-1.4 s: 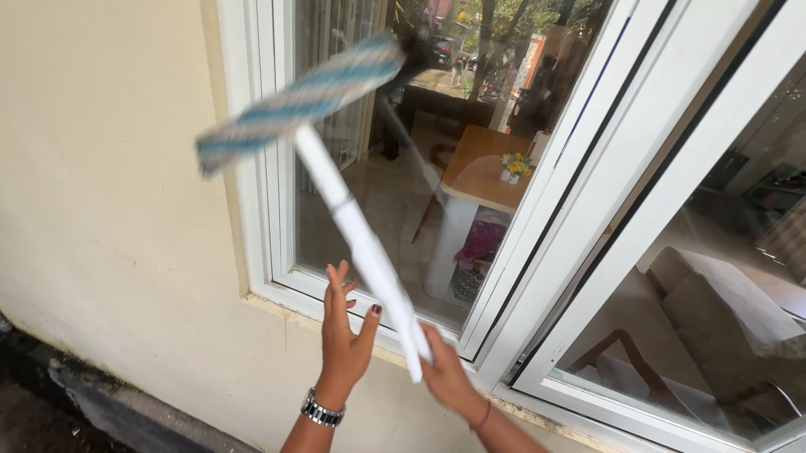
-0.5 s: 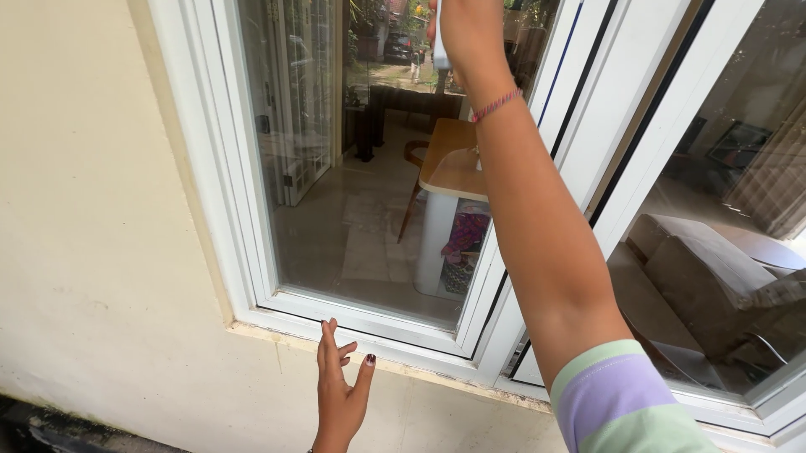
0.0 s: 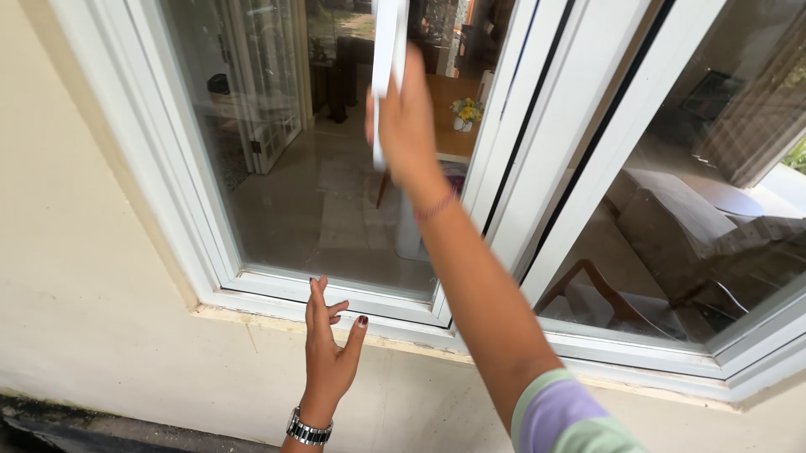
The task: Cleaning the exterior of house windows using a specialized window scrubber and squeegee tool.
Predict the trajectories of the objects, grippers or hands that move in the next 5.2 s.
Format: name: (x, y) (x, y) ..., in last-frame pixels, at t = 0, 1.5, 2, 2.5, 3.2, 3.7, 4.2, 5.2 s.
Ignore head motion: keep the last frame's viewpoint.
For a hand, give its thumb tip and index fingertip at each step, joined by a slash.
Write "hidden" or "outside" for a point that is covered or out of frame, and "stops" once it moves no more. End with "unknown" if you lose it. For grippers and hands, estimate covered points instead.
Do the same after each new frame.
white window squeegee with striped scrubber pad: (390, 31) (367, 103) (380, 300) (337, 164) (298, 154) (397, 356) (373, 377) outside
left hand: (362, 320)/(311, 279) (391, 152)/(339, 103) (411, 359)/(378, 328) (368, 242)/(328, 202) (336, 236)/(292, 199) (426, 420)/(395, 385) (406, 436)/(370, 403) outside
right hand: (387, 69)/(382, 47) (383, 247)/(380, 226) (412, 423)/(410, 403) (381, 313)/(371, 292) (356, 316)/(349, 288) outside/(434, 443) outside/(418, 449) outside

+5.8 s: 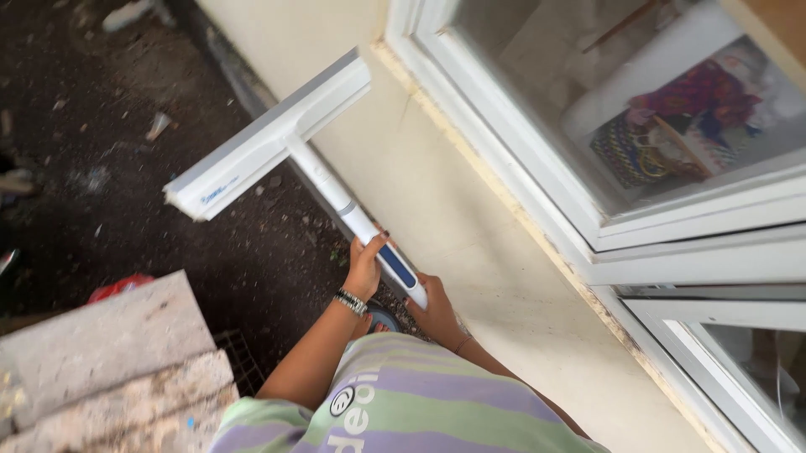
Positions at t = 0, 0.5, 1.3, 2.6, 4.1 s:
white window squeegee with striped scrubber pad: (348, 209) (378, 187) (401, 194) (486, 214) (430, 188)
white-framed glass window sash: (756, 371) (756, 371) outside outside outside
left hand: (384, 236)/(382, 230) (410, 219)/(411, 218) (437, 225)/(442, 222) (501, 257)/(505, 241) (460, 254)/(436, 211)
right hand: (408, 300)/(417, 274) (525, 259)/(559, 241) (634, 297)/(701, 299) (496, 300)/(513, 281) (455, 322)/(455, 300)

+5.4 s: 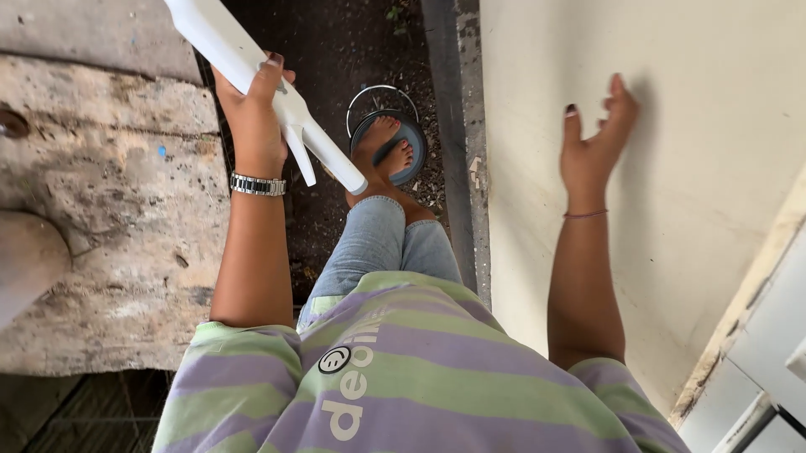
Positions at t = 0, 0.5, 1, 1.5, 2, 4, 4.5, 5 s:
white window squeegee with striped scrubber pad: (220, 38) (246, 44) (248, 14) (421, 67) (492, 129) hidden (700, 98) (717, 207)
left hand: (275, 61)/(249, 43) (296, 87)/(277, 66) (306, 89)/(290, 67) (435, 194)/(435, 166) (462, 245)/(467, 212) unknown
right hand: (571, 114)/(614, 76) (582, 103)/(624, 72) (671, 130)/(754, 109) (659, 267)/(748, 280) (758, 308)/outside (569, 260)/(607, 234) unknown

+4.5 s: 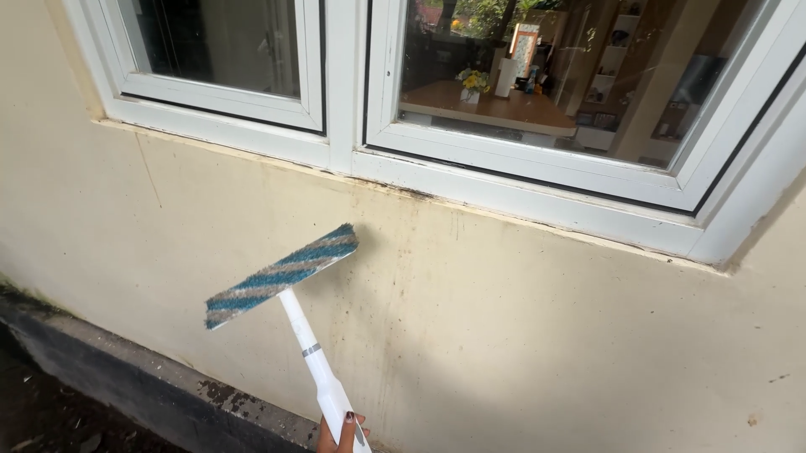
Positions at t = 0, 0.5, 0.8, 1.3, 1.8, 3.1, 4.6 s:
white window squeegee with striped scrubber pad: (311, 350) (313, 352) (313, 354) (307, 399) (258, 422) (417, 320) (545, 138)
left hand: (349, 410)/(335, 401) (356, 415)/(350, 405) (357, 423)/(356, 411) outside/(347, 447) outside outside/(337, 442) outside/(375, 435)

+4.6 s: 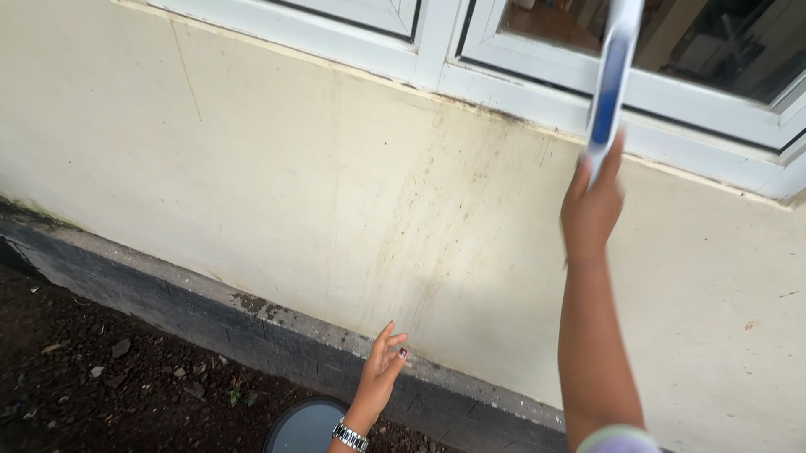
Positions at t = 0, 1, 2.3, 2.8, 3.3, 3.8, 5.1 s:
white window squeegee with striped scrubber pad: (621, 31) hidden (519, 128) (521, 113) (672, 212) (647, 225) outside
left hand: (401, 350)/(390, 324) (380, 334)/(365, 313) (389, 323)/(390, 309) (396, 372)/(392, 342) (445, 402)/(439, 372) (428, 440)/(421, 402) outside
right hand: (585, 165)/(621, 131) outside (521, 256)/(549, 230) (502, 252)/(533, 226) (594, 334)/(632, 323) (583, 365)/(616, 344) outside

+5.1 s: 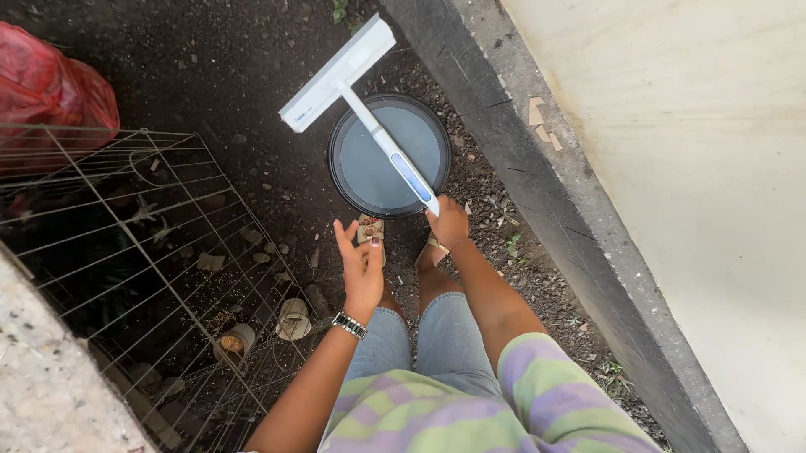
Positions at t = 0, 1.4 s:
left hand: (374, 242)/(333, 222) (403, 230)/(377, 198)
right hand: (426, 212)/(437, 202) (427, 211)/(444, 181)

